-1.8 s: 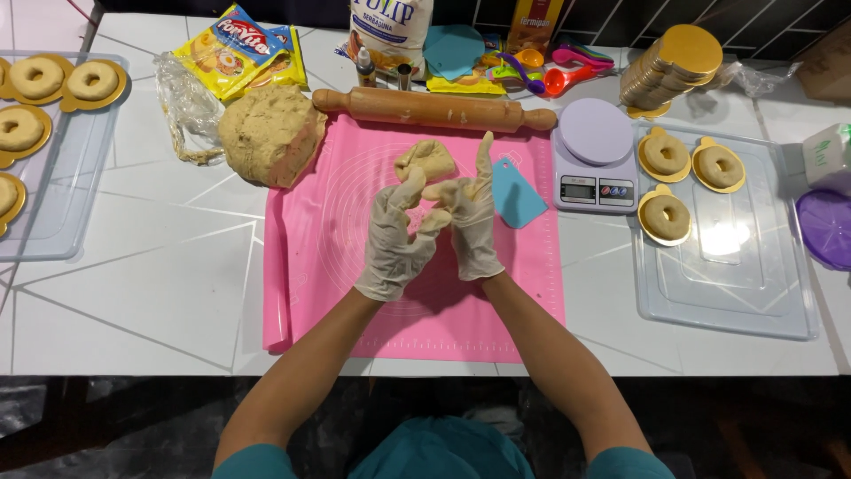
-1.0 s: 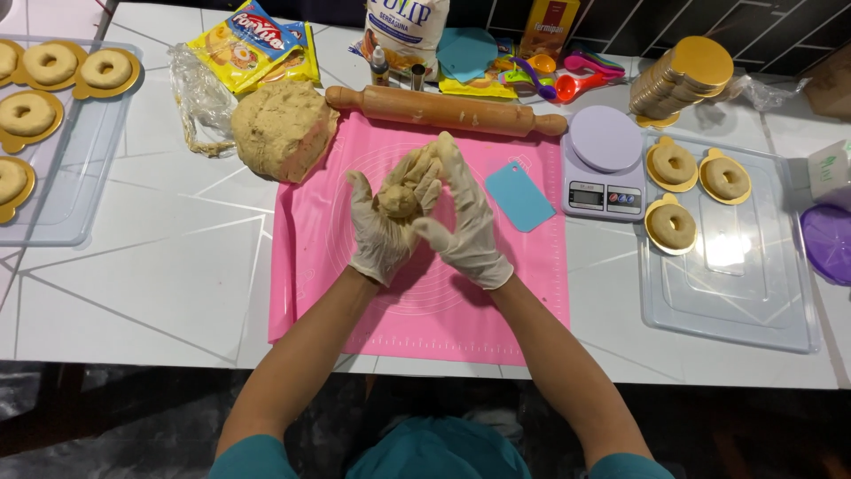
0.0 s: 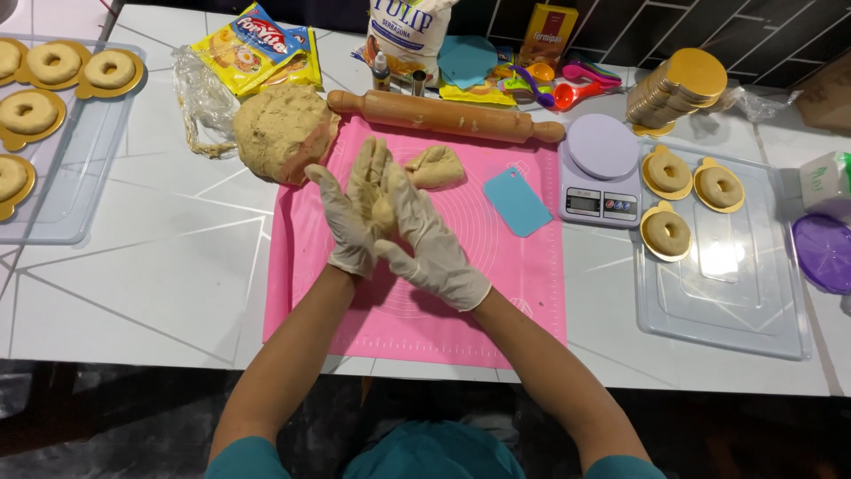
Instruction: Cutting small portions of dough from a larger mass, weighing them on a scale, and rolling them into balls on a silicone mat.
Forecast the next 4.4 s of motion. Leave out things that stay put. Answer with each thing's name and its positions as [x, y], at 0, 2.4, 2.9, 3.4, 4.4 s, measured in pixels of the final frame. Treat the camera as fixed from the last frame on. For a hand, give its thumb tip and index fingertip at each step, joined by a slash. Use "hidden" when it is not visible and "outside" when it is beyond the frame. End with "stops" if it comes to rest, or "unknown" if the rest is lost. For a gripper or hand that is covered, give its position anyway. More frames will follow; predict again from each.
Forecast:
small dough ball: [386, 213] [456, 219] [461, 219] [444, 183] [475, 200]
left hand: [312, 170]/[377, 140] [440, 203]/[443, 170] [414, 175]/[439, 166] [396, 179]/[435, 159] [399, 195]/[394, 141]
right hand: [369, 247]/[385, 177] [496, 161]/[473, 142] [488, 175]/[450, 173] [460, 175]/[447, 167] [491, 164]/[452, 159]

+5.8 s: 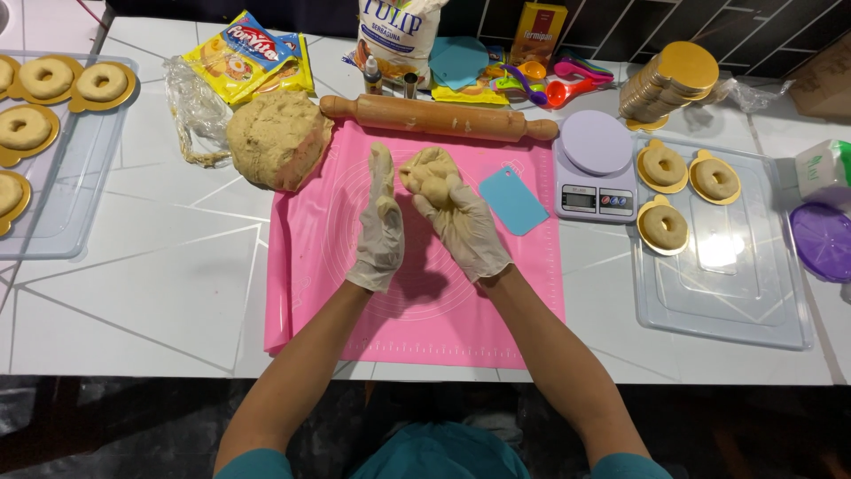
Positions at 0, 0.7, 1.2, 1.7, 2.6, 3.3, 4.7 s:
small dough ball: [437, 192] [435, 193] [464, 216] [459, 217] [465, 219] [461, 216] [463, 210]
left hand: [404, 195]/[389, 152] [404, 192]/[391, 154] [400, 196]/[383, 154] [398, 190]/[387, 151] [396, 195]/[386, 153] [400, 193]/[389, 155] [386, 191]/[372, 150]
right hand: [452, 173]/[433, 168] [445, 175]/[433, 171] [483, 173]/[465, 209] [482, 169]/[456, 188] [473, 173]/[472, 209] [473, 170]/[465, 205] [476, 164]/[452, 188]

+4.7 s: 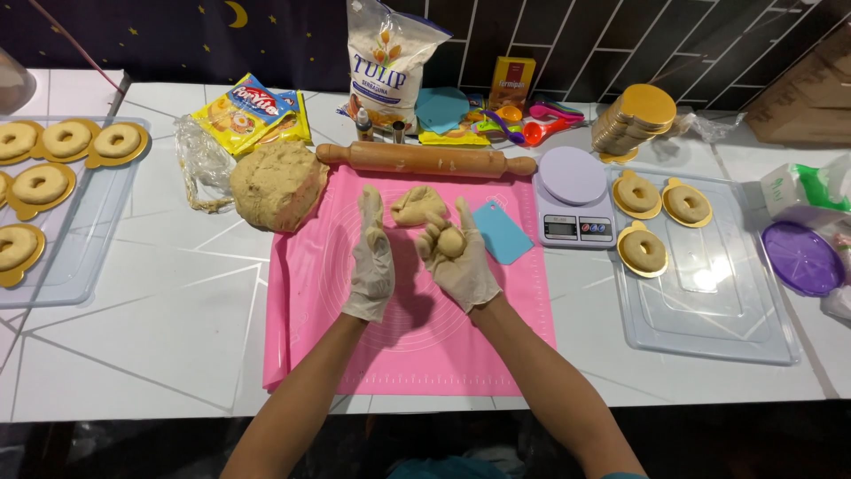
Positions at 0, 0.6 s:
right hand: [461, 199]/[440, 223] [468, 204]/[458, 233]

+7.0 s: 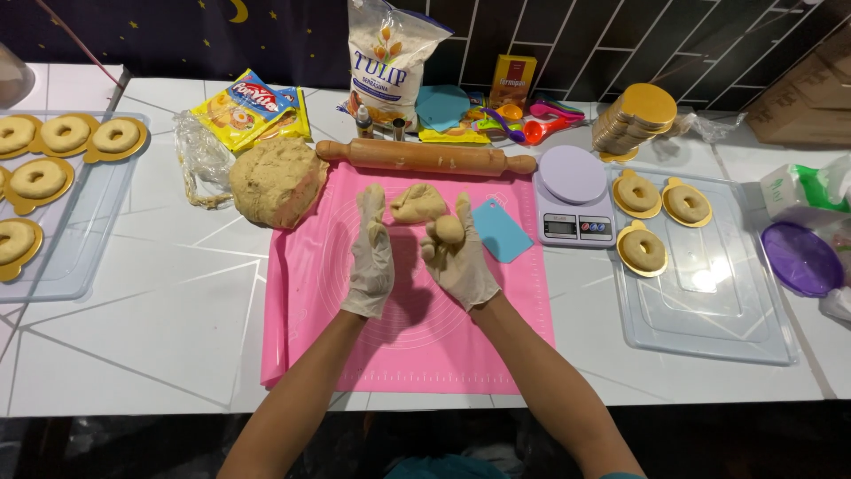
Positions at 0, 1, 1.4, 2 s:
small dough ball: [449, 230] [442, 233] [448, 252] [441, 246]
right hand: [460, 199]/[433, 217] [461, 206]/[429, 228] [461, 201]/[454, 249] [460, 205]/[443, 222]

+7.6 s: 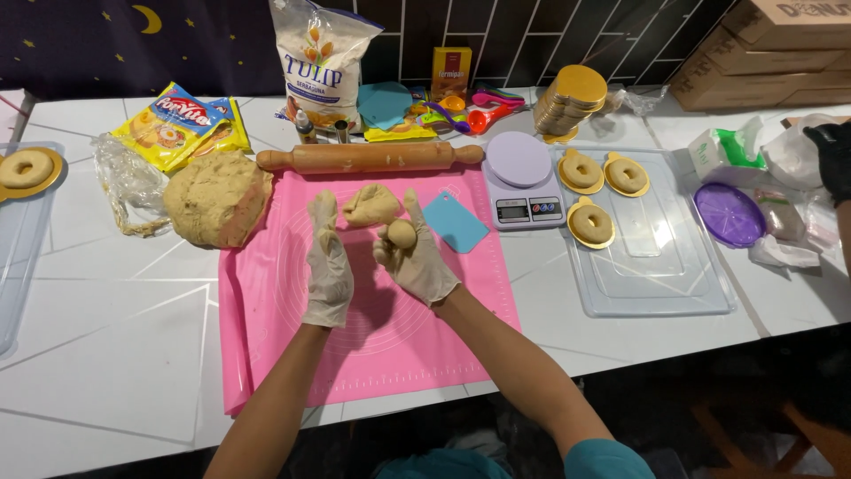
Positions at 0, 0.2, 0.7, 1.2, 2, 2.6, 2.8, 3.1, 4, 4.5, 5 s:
small dough ball: [402, 234] [405, 251] [401, 249] [402, 249] [381, 237] [400, 230] [407, 248] [393, 226] [398, 246] [408, 248] [407, 248]
right hand: [406, 198]/[387, 218] [405, 201]/[406, 241] [408, 200]/[392, 228] [409, 198]/[397, 227] [392, 202]/[372, 213] [405, 203]/[375, 212] [413, 199]/[395, 229] [405, 196]/[378, 214] [409, 200]/[398, 217] [415, 197]/[402, 230] [409, 197]/[406, 237]

